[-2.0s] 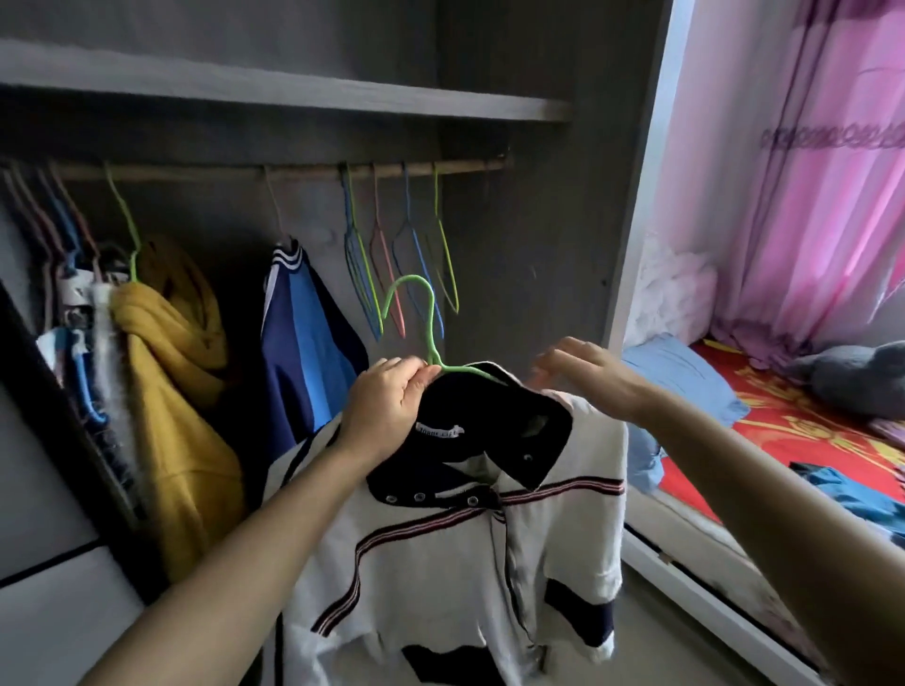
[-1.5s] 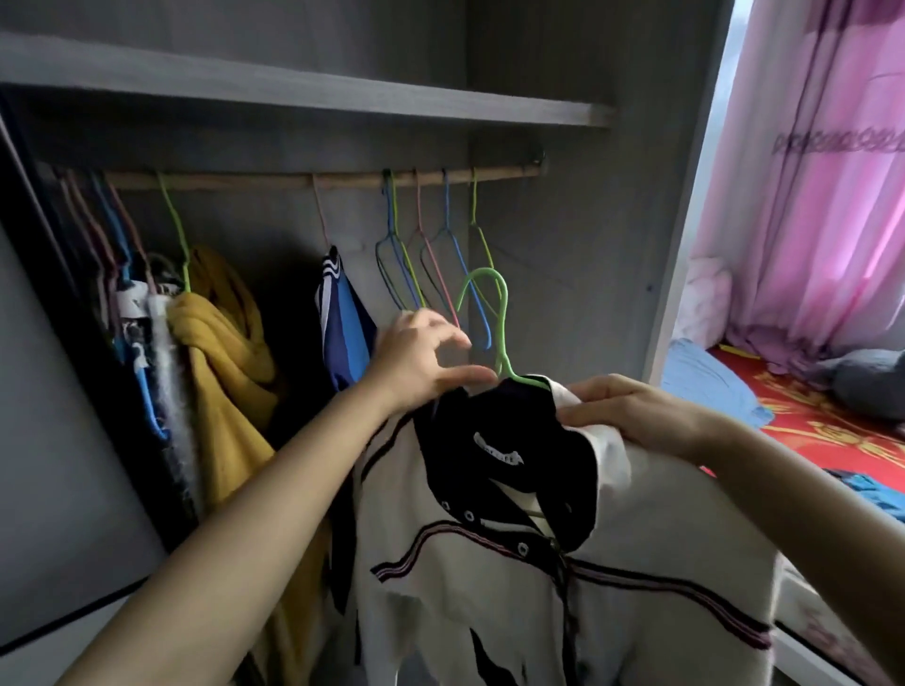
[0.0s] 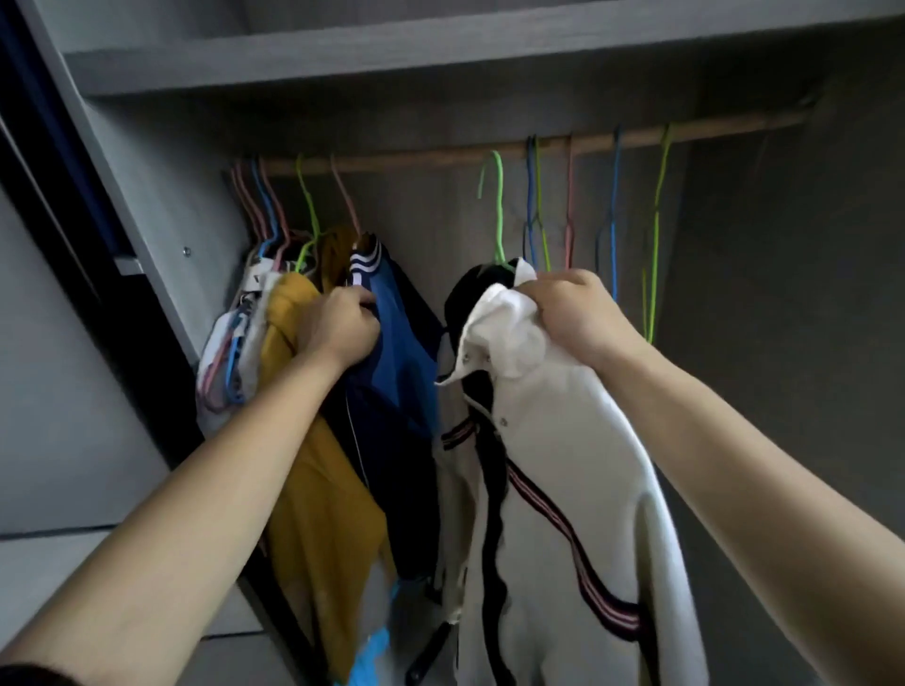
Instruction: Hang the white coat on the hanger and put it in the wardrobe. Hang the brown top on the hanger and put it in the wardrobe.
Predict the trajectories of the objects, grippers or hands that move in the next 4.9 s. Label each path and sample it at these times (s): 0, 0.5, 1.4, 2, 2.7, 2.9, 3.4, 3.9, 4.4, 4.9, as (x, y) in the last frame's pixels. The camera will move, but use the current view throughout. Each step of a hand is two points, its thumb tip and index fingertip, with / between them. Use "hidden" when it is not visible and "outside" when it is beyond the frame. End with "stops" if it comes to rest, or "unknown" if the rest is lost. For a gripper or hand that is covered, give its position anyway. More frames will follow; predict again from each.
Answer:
white coat with dark stripes: (552, 481) (464, 403) (440, 431) stops
green wire hanger: (499, 255) (425, 176) (423, 226) stops
blue and navy jacket: (393, 389) (397, 389) (361, 387) stops
left hand: (359, 311)/(372, 292) (375, 277)/(375, 269) (525, 248)/(519, 215) unknown
right hand: (521, 301)/(538, 315) (434, 218)/(428, 233) (614, 303)/(647, 268) unknown

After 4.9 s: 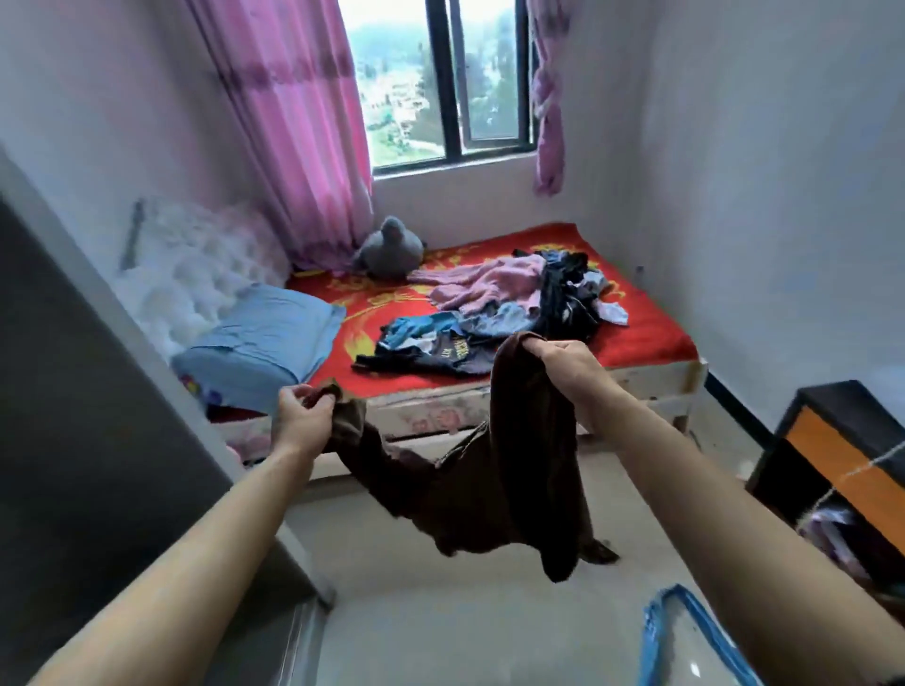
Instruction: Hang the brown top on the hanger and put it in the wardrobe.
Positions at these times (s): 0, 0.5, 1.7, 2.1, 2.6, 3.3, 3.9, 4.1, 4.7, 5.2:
brown top: (495, 474) (182, 477) (167, 405) (70, 429) outside outside outside outside outside outside
left hand: (329, 393)/(314, 391) (116, 321)/(113, 309) (41, 471)/(47, 469) outside outside outside outside outside outside outside
right hand: (519, 345)/(520, 373) (238, 399)/(236, 361) (112, 297)/(119, 316) (138, 387)/(120, 376) outside outside/(56, 515) outside/(6, 600) outside outside outside

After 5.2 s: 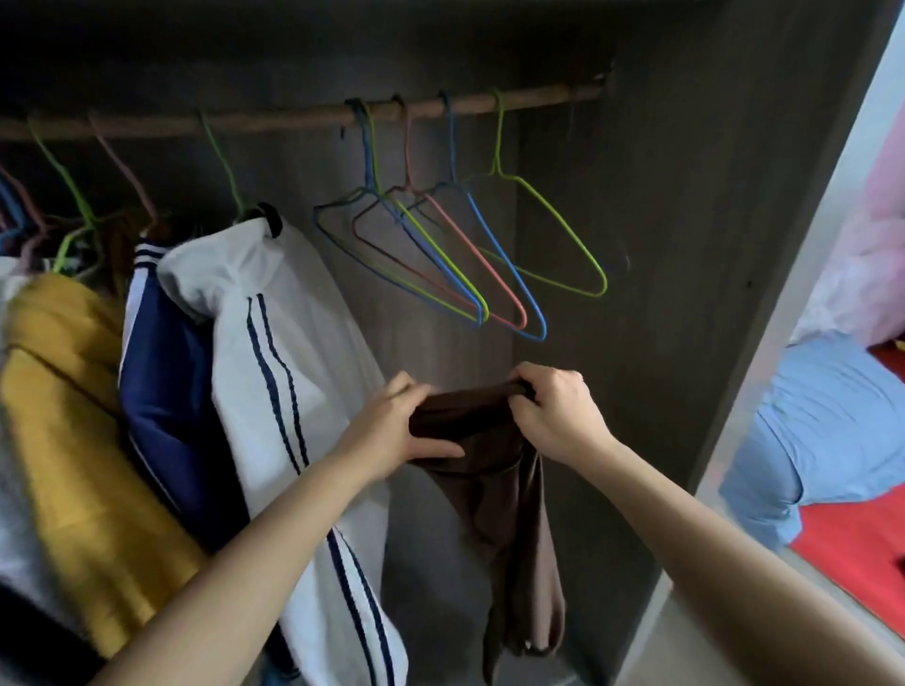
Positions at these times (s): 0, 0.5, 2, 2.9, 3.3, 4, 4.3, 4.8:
brown top: (506, 495) (509, 500) (368, 565) (421, 622) outside outside (500, 662) (522, 598)
blue wire hanger: (396, 243) (396, 243) (408, 268) (552, 431) (581, 491) (673, 652) (606, 631) (648, 557)
left hand: (462, 441)/(439, 403) (409, 413)/(422, 411) (328, 421)/(333, 388) (424, 454)/(427, 449) (461, 477)/(464, 486) (425, 521)/(429, 535) (470, 506)/(476, 499) (443, 466)/(442, 486)
right hand: (521, 398)/(514, 399) (512, 394)/(494, 391) (489, 330)/(481, 344) (654, 552)/(672, 606) (658, 573)/(634, 576) (666, 612)/(650, 626) (603, 596)/(584, 605) (653, 511)/(628, 513)

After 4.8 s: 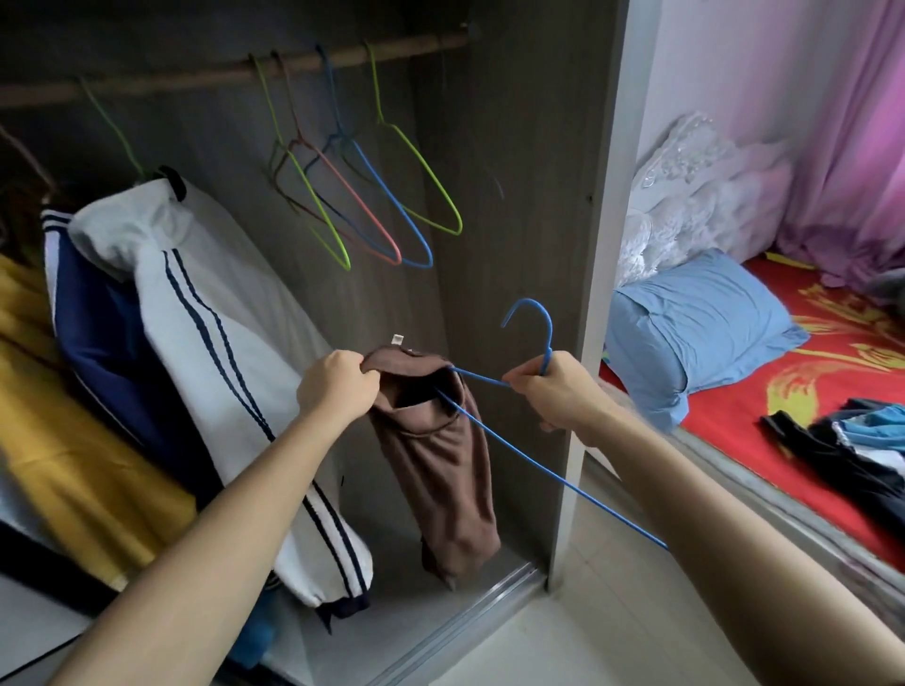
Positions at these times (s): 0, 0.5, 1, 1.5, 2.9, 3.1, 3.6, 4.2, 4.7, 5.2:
brown top: (436, 460) (430, 469) (428, 382) (474, 397) (428, 480) (415, 431) (435, 333) (437, 436) (407, 417) (402, 431)
blue wire hanger: (530, 417) (510, 420) (514, 356) (541, 386) (536, 398) (513, 410) (498, 345) (552, 356) (530, 370) (500, 354)
left hand: (361, 373)/(361, 387) (411, 349)/(408, 338) (330, 340)/(341, 323) (414, 338)/(410, 329) (455, 324)/(451, 313) (428, 313)/(439, 302) (397, 307)/(389, 232) (367, 246)/(380, 245) (398, 256)/(410, 258) (411, 253)/(378, 302)
right hand: (519, 373)/(503, 379) (475, 382)/(473, 397) (511, 297)/(490, 306) (528, 333)/(512, 341) (498, 352)/(488, 366) (474, 360)/(468, 374) (476, 289)/(486, 298) (515, 307)/(529, 337) (491, 331)/(490, 349) (461, 306)/(468, 307)

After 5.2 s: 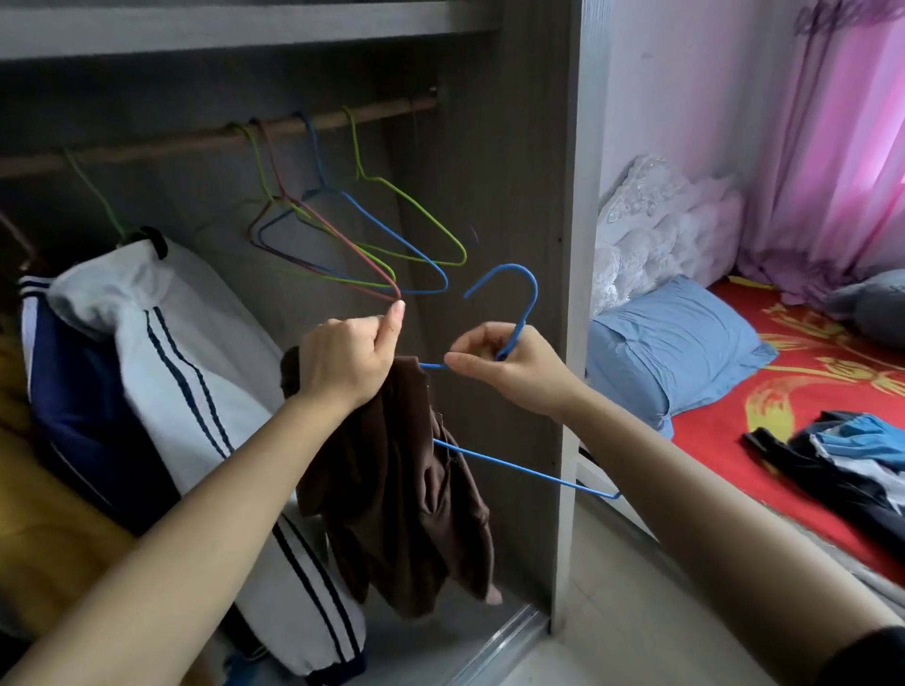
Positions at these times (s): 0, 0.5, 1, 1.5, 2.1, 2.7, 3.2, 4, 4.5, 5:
brown top: (396, 481) (374, 467) (388, 466) (409, 477) (431, 464) (500, 474) (473, 436) (470, 454) (478, 494) (468, 478)
blue wire hanger: (488, 396) (478, 308) (453, 328) (409, 334) (441, 373) (510, 343) (449, 307) (459, 322) (452, 368) (452, 366)
left hand: (396, 304)/(367, 352) (355, 248)/(343, 317) (336, 278)/(331, 341) (308, 315)/(308, 369) (341, 336)/(324, 377) (423, 323)/(412, 371) (351, 300)/(351, 350) (405, 349)/(423, 337) (472, 347)/(478, 355) (472, 346)/(482, 355)
right hand: (448, 353)/(454, 352) (433, 463)/(415, 422) (430, 504)/(441, 488) (541, 442)/(551, 423) (587, 414)/(588, 403) (504, 409)/(482, 391) (627, 351)/(627, 348) (537, 343)/(571, 359) (542, 386)/(546, 410) (554, 395)/(552, 419)

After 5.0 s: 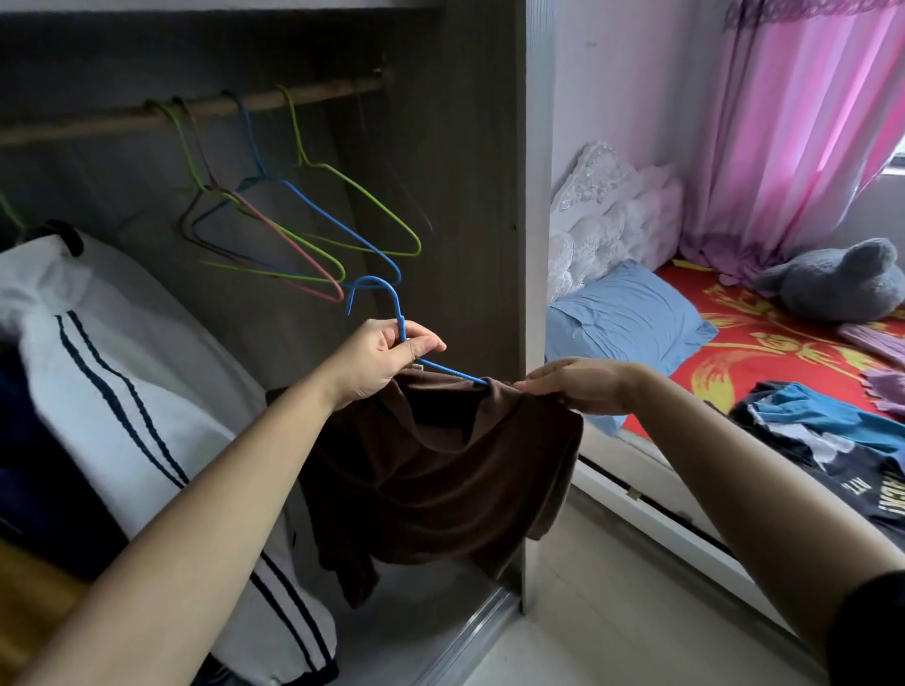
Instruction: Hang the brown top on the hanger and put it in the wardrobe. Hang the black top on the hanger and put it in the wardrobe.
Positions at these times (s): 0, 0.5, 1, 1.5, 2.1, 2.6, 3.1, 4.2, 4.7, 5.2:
brown top: (431, 474) (422, 490) (419, 477) (478, 423) (485, 386) (466, 391) (393, 414) (236, 382) (236, 382) hidden
blue wire hanger: (410, 361) (371, 353) (388, 348) (440, 274) (452, 235) (445, 234) (208, 229) (32, 189) hidden hidden
left hand: (430, 338)/(441, 348) (362, 317)/(373, 313) (400, 304)/(402, 320) (310, 363)/(304, 339) (331, 351)/(335, 350) (251, 326)/(260, 325) (154, 269)/(151, 243) (26, 182)/(19, 155) (430, 437)/(428, 386) outside
right hand: (514, 384)/(513, 408) (497, 389)/(487, 374) (502, 365)/(512, 337) (513, 288)/(515, 289) (525, 254)/(532, 257) (517, 264)/(543, 290) (300, 231)/(340, 250) (207, 262)/(235, 291) (561, 466)/(592, 415) outside

